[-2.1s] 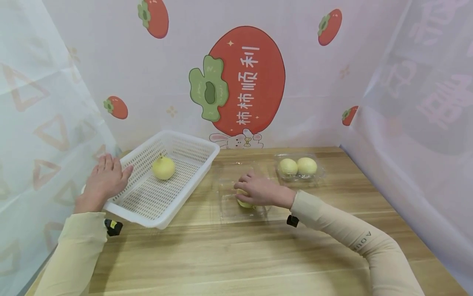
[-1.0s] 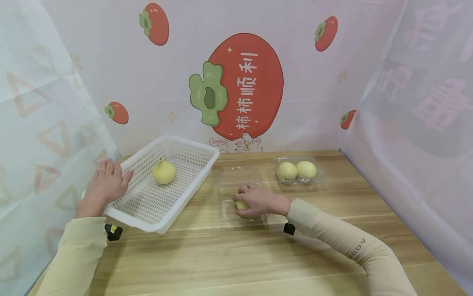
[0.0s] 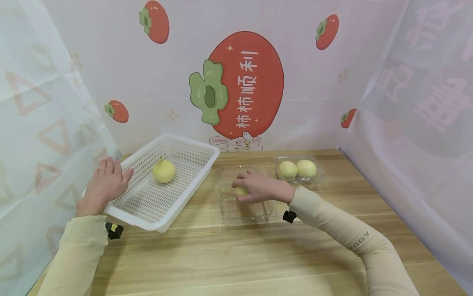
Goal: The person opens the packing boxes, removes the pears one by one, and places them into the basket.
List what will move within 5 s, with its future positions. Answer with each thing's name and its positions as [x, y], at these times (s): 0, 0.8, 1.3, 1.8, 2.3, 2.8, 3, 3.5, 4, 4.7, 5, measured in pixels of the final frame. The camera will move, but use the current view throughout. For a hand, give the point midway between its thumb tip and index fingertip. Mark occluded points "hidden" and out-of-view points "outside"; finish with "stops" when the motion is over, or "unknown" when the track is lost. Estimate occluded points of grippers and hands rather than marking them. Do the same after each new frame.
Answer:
yellow pear: [244, 190] [230, 171] [219, 164] [205, 157] [194, 152] [187, 152] [185, 153] [180, 160] [181, 165] [184, 171] [186, 173]
right hand: [231, 194] [219, 175] [206, 167] [192, 159] [181, 155] [174, 152] [173, 154] [166, 161] [168, 164] [173, 172] [175, 174]

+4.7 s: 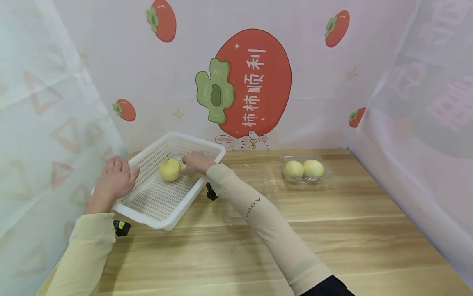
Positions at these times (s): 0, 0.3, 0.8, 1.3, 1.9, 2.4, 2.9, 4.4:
left hand: [125, 163] [126, 164] [125, 164] [125, 163] [124, 166] [135, 167] [161, 170] [261, 185]
right hand: [179, 171] [182, 173] [183, 170] [182, 163] [177, 159] [176, 152] [201, 156] [290, 158]

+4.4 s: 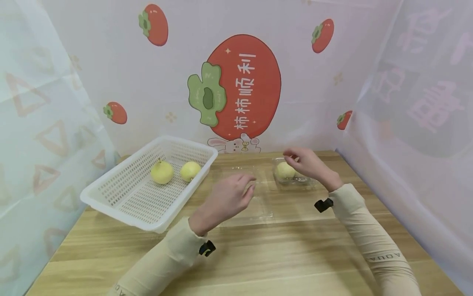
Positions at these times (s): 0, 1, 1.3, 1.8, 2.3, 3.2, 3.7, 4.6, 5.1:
left hand: [252, 184] [288, 177] [291, 174] [301, 169] [297, 174] [296, 176] [298, 182] stops
right hand: [280, 158] [311, 157] [316, 159] [314, 164] [315, 168] [314, 171] [314, 174] [314, 176] [315, 178]

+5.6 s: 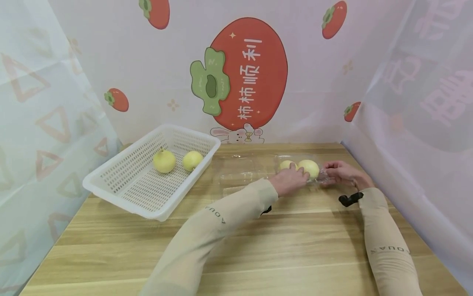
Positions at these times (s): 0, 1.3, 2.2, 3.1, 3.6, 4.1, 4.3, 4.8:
left hand: [300, 176] [304, 176] [309, 172] [310, 167] [304, 153] [291, 138] [285, 136] [275, 138]
right hand: [320, 172] [322, 172] [325, 174] [326, 177] [326, 177] [326, 181] stops

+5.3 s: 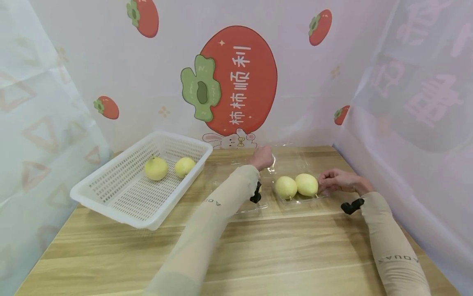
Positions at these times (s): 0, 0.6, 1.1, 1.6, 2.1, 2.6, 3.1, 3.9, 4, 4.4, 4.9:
yellow pear: [286, 187] [286, 187] [286, 187] [286, 187] [286, 187] [286, 187] [286, 187] [269, 187] [271, 187] [275, 187] [274, 188]
clear plastic clamshell box: [297, 180] [296, 181] [284, 184] stops
left hand: [265, 161] [264, 161] [261, 142] [248, 131] [227, 129] [203, 132] [152, 138] [107, 152] [106, 152] [103, 157] [101, 161]
right hand: [319, 186] [318, 185] [317, 176] [302, 160] [284, 160] [274, 173] [274, 180] [273, 189] stops

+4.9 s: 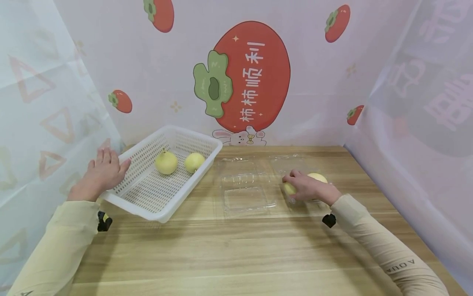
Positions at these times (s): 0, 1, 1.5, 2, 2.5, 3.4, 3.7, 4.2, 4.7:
yellow pear: [293, 188] [292, 184] [282, 168] [253, 150] [225, 146] [182, 158] [178, 167] [175, 178] [175, 181]
right hand: [283, 190] [283, 187] [274, 171] [244, 153] [214, 149] [170, 157] [164, 164] [161, 179] [163, 181]

